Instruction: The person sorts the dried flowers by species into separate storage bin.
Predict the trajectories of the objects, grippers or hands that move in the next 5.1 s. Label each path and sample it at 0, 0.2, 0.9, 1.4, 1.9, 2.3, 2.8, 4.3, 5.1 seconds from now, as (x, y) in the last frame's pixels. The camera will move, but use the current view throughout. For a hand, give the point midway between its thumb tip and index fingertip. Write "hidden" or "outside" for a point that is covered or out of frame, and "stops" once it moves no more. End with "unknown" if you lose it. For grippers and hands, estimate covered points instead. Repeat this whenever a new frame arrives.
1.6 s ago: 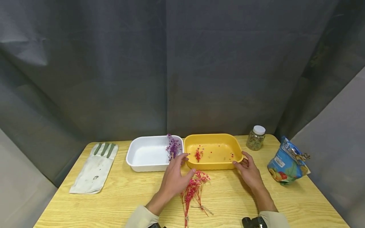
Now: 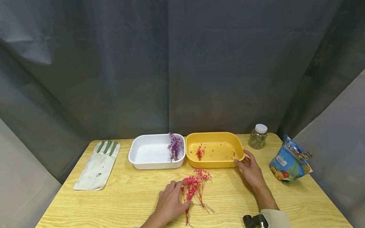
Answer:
dense red dried flower sprig: (190, 190) (190, 190) (184, 190) (182, 190) (183, 187) (184, 186) (185, 180) (195, 148) (200, 144)
left hand: (195, 189) (193, 194) (186, 192) (185, 193) (189, 188) (190, 185) (191, 181) (201, 145) (204, 138)

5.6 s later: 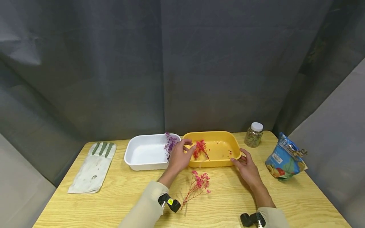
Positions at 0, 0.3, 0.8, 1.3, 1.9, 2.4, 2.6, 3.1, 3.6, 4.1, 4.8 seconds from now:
branching pink dried flower sprig: (198, 185) (198, 185) (198, 185) (198, 185) (198, 185) (197, 187) (197, 186) (195, 181) (196, 170) (195, 148) (193, 133)
left hand: (199, 143) (196, 150) (194, 161) (193, 173) (196, 185) (195, 188) (194, 188) (193, 185) (195, 174) (193, 154) (197, 141)

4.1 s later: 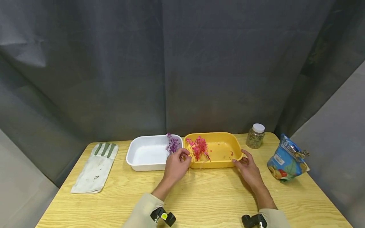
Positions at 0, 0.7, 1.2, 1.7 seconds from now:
branching pink dried flower sprig: (196, 149) (194, 133) (203, 140) (204, 144)
left hand: (194, 155) (198, 142) (205, 148) (206, 147)

